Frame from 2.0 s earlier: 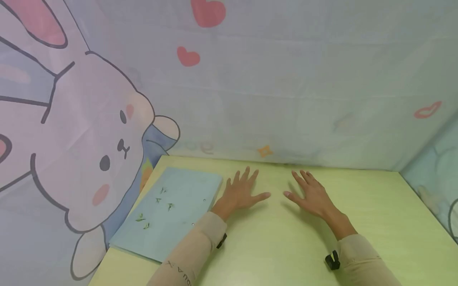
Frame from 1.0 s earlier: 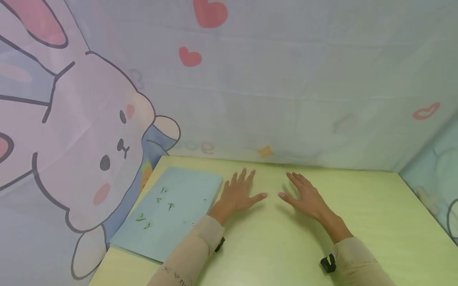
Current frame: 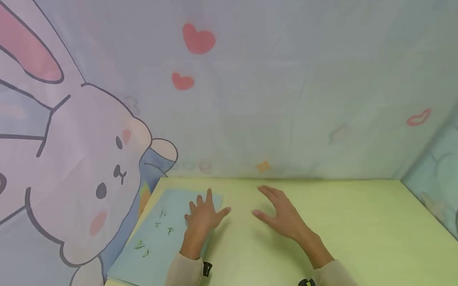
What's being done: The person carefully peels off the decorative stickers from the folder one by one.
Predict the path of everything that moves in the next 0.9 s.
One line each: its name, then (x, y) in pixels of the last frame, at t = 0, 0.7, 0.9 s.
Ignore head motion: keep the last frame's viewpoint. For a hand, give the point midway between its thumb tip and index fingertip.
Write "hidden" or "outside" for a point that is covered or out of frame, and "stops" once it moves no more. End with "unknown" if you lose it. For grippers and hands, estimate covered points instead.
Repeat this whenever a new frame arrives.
left hand: (218, 194) (207, 212) (209, 213)
right hand: (253, 195) (241, 204) (237, 207)

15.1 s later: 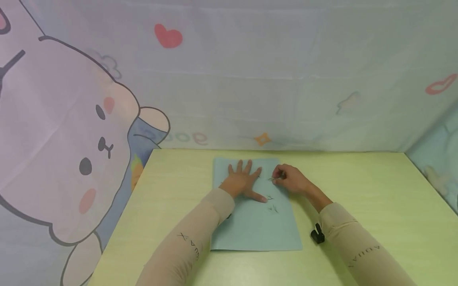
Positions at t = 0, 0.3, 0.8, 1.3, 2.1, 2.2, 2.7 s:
green floral sticker: (272, 180) (273, 180) (272, 177) (272, 177) (282, 175) (283, 173) (303, 169)
right hand: (270, 178) (270, 178) (269, 176) (269, 175) (279, 171) (281, 170) (299, 166)

